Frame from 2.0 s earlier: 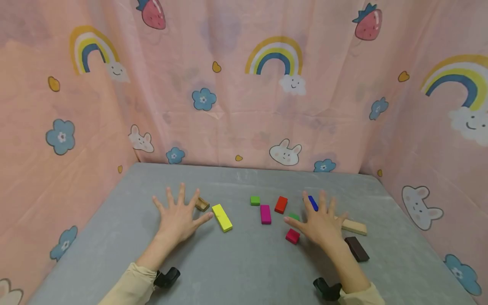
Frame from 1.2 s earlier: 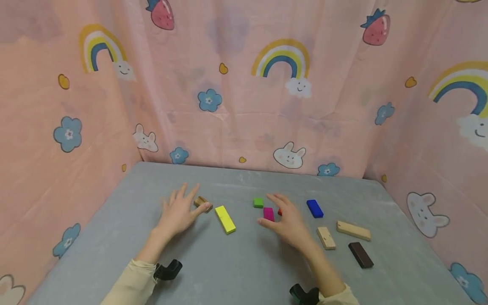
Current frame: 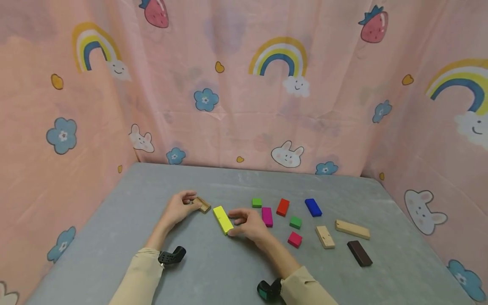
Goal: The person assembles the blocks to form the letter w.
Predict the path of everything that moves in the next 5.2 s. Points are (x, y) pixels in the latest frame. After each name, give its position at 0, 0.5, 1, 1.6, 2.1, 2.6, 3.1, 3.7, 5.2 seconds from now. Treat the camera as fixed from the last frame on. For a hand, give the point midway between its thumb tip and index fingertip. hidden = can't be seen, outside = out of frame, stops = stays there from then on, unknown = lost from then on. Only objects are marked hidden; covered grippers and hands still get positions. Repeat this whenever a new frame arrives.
long yellow block: (223, 219) (220, 221) (218, 225) (214, 227) stops
left hand: (206, 197) (207, 197) (209, 198) (211, 200) (212, 199) (212, 200) (211, 201) (214, 206) (217, 211)
right hand: (234, 223) (231, 226) (230, 231) (226, 233) stops

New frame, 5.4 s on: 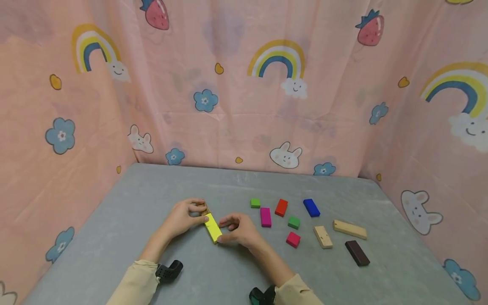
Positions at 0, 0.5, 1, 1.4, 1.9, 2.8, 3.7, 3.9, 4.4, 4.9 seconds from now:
light green square block: (255, 202) (255, 202) (255, 202) (255, 202) (255, 203) (255, 203) (241, 216) (238, 223) (230, 239) (228, 243)
right hand: (227, 231) (265, 209) (273, 204) (266, 198) (263, 202) (264, 202) (251, 215) (246, 222) (238, 237) (236, 241)

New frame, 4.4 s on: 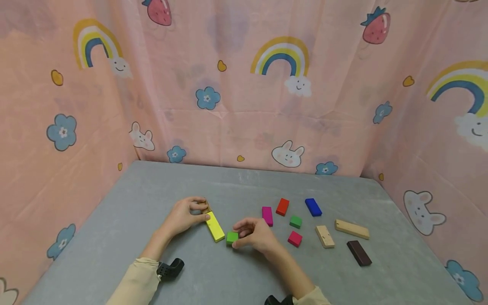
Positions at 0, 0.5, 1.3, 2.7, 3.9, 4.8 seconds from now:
right hand: (240, 236) (238, 240) (237, 241) (264, 210) (274, 219) (273, 219)

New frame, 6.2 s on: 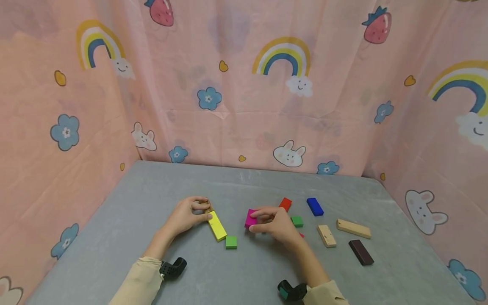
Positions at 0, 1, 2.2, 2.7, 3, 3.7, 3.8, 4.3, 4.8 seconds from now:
magenta block: (251, 219) (242, 225) stops
right hand: (257, 221) (248, 229) (249, 231) (249, 230) (249, 231) (252, 224) (255, 221) (287, 204) (289, 209)

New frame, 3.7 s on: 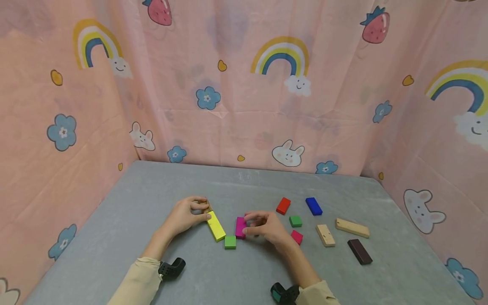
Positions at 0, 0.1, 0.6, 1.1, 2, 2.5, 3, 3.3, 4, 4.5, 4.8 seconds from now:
orange-red rectangular block: (284, 206) (284, 206) (284, 206) (282, 206) (282, 206) (283, 206) (260, 206) (251, 208) (243, 210) stops
right hand: (251, 224) (254, 221) (286, 204) (288, 208) (288, 208) (288, 208) (266, 208) (258, 208) (250, 211) stops

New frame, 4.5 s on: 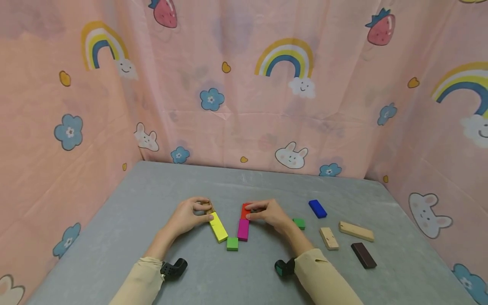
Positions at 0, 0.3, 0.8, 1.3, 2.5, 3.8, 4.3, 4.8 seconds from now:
right hand: (252, 211) (252, 211) (252, 211) (252, 211) (305, 224) (306, 222) (306, 218) (303, 216)

